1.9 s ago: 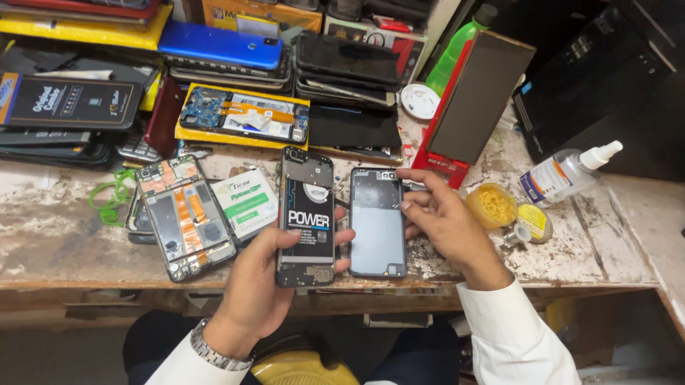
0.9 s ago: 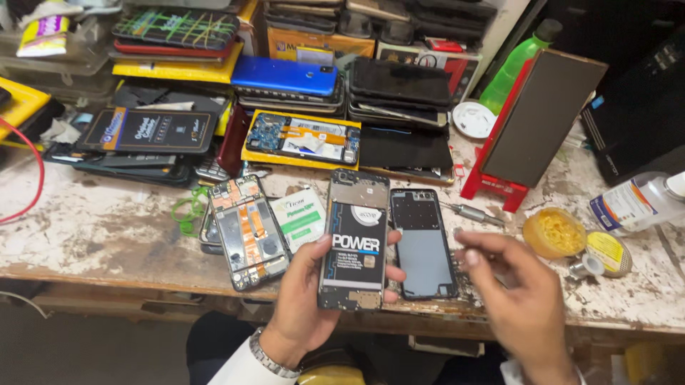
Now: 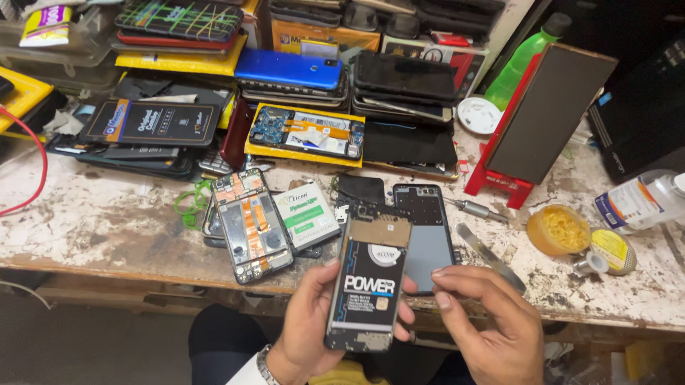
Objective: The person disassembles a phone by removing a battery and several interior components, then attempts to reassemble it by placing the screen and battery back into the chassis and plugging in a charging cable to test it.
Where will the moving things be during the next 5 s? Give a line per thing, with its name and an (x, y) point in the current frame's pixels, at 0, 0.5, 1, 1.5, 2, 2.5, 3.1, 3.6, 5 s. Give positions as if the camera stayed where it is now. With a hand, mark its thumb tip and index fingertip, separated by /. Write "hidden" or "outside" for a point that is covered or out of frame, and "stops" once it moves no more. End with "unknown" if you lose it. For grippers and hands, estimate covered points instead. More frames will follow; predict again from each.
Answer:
opened phone with black POWER battery: (368, 280) (378, 296) (390, 296) (387, 298) (390, 296) (398, 291) (407, 292) (404, 290) (401, 293)
left hand: (335, 258)/(400, 266) (362, 279)/(387, 252) (398, 316)/(382, 244) (408, 320)/(375, 239) (413, 324)/(371, 237) (415, 327)/(370, 234) (411, 335)/(367, 238) (412, 335)/(365, 238) (326, 261)/(373, 246)
right hand: (441, 296)/(440, 281) (424, 326)/(427, 303) (429, 303)/(417, 295) (421, 297)/(415, 298) (424, 300)/(421, 300) (436, 299)/(432, 296) (450, 296)/(450, 295) (448, 296)/(448, 294) (445, 297)/(438, 272)

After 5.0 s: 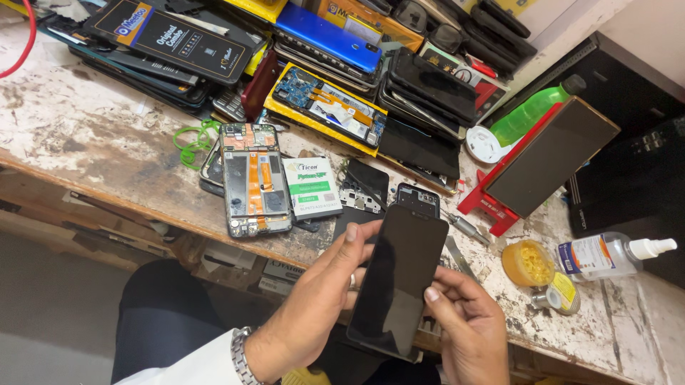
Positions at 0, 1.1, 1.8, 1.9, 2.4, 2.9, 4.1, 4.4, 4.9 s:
opened phone with black POWER battery: (398, 281) (427, 264) (384, 287) (387, 288) (380, 250) (349, 270) (354, 358) (350, 357) (346, 362)
left hand: (348, 232)/(384, 231) (367, 298)/(379, 262) (360, 283)/(363, 243) (356, 278)/(358, 245) (348, 244)/(357, 215) (301, 227)/(377, 208) outside/(320, 351) (331, 367)/(337, 348) (332, 367)/(334, 350)
right hand: (433, 294)/(429, 270) (343, 306)/(341, 249) (401, 265)/(439, 196) (446, 235)/(508, 173) (388, 334)/(399, 311) (394, 337)/(429, 327) (383, 382)/(396, 362) (365, 380)/(374, 360) (360, 379)/(367, 362)

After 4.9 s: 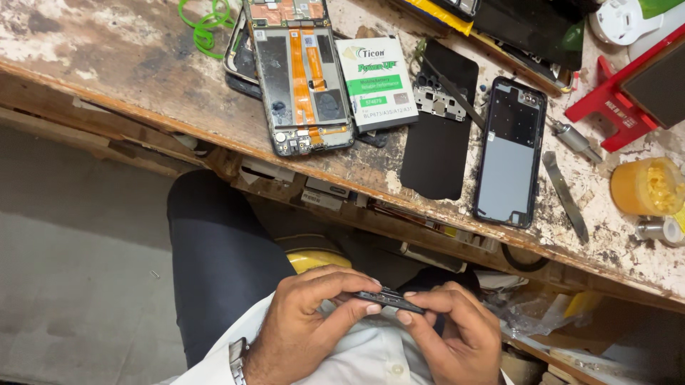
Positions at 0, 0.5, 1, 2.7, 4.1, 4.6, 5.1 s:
opened phone with black POWER battery: (387, 299) (385, 292) (364, 307) (232, 38) hidden hidden hidden
left hand: (373, 308)/(375, 289) (372, 305)/(376, 288) (351, 314)/(365, 297) (203, 19)/(213, 2) unknown

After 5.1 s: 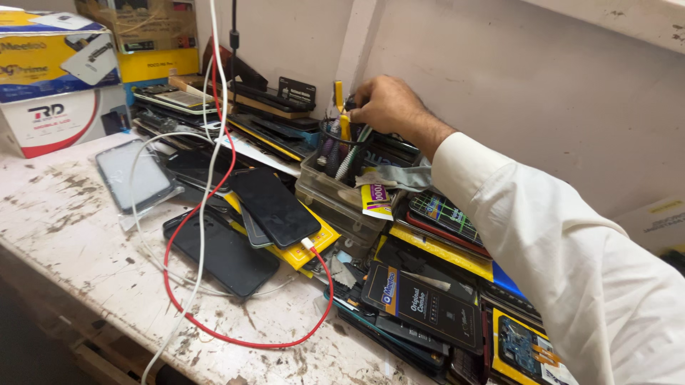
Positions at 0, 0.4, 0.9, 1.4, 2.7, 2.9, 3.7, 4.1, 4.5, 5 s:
black tweezers: (351, 106) (567, 10) outside outside outside outside outside outside outside outside
left hand: (373, 378)/(372, 365) (371, 373)/(369, 357) outside outside outside outside outside outside outside outside
right hand: (352, 116)/(361, 109) outside/(571, 3) outside outside outside outside outside outside outside outside

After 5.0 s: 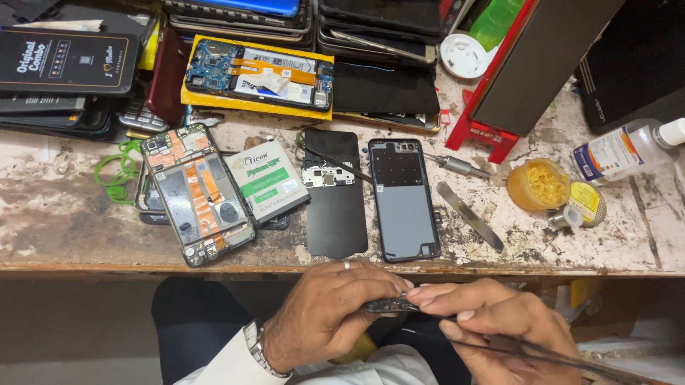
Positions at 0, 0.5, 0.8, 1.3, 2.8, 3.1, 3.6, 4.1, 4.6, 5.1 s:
opened phone with black POWER battery: (387, 305) (386, 307) (387, 307) (391, 309) (397, 313) (396, 311) (389, 312) (391, 334) (357, 365) (355, 326)
black tweezers: (527, 351) (518, 343) (524, 345) (492, 358) (507, 364) (498, 370) (520, 357) (578, 315) (519, 204) (529, 226)
left hand: (378, 312)/(394, 291) (376, 313)/(395, 293) (379, 315)/(398, 294) (380, 317)/(397, 296) (377, 319)/(398, 297) (378, 317)/(399, 297) (375, 320)/(397, 299) (363, 358)/(396, 345) outside (366, 377)/outside
right hand: (445, 323)/(469, 311) (449, 322)/(477, 313) (463, 323)/(497, 316) (447, 342)/(465, 327) (451, 337)/(469, 330) (444, 348)/(463, 334) (446, 330)/(472, 322) (540, 298)/(563, 298) (540, 229)/(550, 223) (463, 349)/(424, 308)

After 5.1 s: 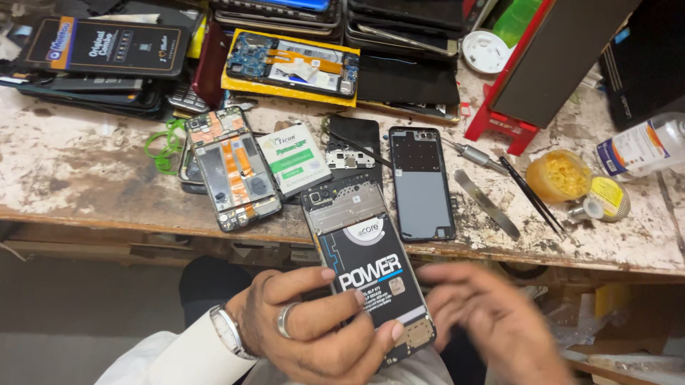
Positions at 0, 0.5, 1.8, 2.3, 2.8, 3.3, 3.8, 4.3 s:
opened phone with black POWER battery: (367, 267) (381, 239) (150, 348) outside outside outside outside outside
left hand: (374, 313)/(389, 331) (307, 273)/(304, 229) (176, 362)/(202, 286) outside outside outside outside outside
right hand: (466, 308)/(433, 275) (406, 310)/(394, 263) (263, 316)/(247, 300) unknown

